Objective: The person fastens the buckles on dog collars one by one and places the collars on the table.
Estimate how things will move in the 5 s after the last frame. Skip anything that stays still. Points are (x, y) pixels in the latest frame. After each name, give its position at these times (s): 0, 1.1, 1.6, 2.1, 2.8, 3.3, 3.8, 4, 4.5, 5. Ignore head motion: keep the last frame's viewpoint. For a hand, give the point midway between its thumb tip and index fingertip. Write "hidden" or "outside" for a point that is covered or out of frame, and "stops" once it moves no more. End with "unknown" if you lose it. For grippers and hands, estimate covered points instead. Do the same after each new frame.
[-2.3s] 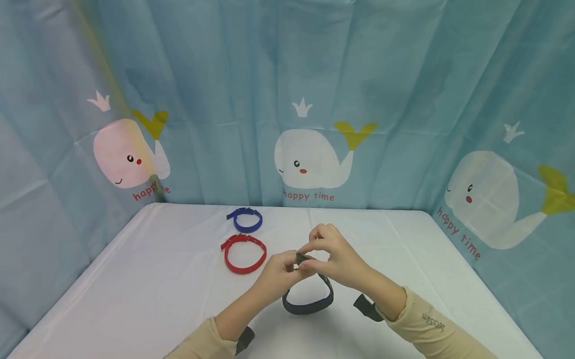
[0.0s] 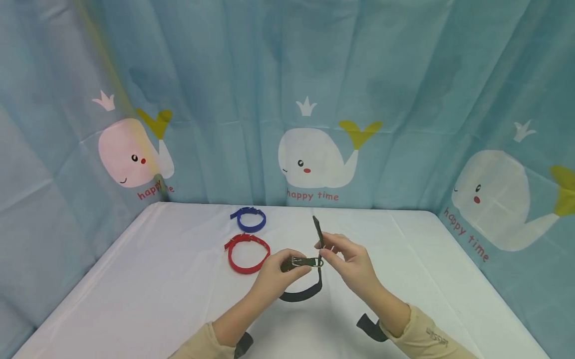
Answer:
dark green dog collar: (303, 274) (297, 272) (294, 272) (291, 272) (289, 278) (294, 282) stops
left hand: (304, 266) (298, 264) (295, 262) (293, 263) (297, 261) (303, 270) (303, 269) (304, 270) (305, 274) (306, 277)
right hand: (314, 245) (320, 259) (315, 265) (309, 270) (305, 253) (290, 260) (291, 261) (291, 261) (289, 259) (291, 251)

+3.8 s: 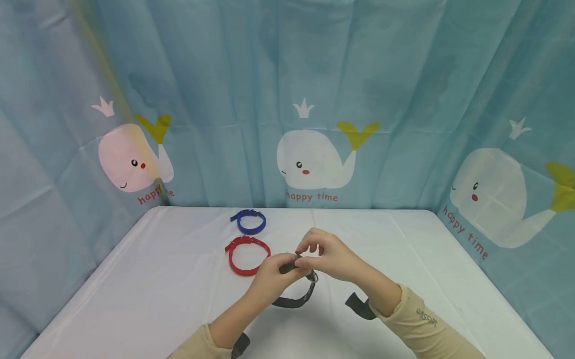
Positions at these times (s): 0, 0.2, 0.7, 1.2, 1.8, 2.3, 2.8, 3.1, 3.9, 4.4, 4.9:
dark green dog collar: (294, 282) (294, 282) (294, 282) (295, 285) (295, 283) (292, 283) (290, 287) (289, 283) (292, 276) (289, 277) (279, 270)
left hand: (303, 270) (304, 271) (305, 274) (306, 277) (298, 268) (297, 267) (289, 269) (288, 264) (289, 265) (289, 263) (280, 258)
right hand: (291, 262) (291, 261) (288, 259) (291, 251) (304, 241) (299, 248) (294, 257) (296, 256) (301, 257) (305, 263) (292, 258)

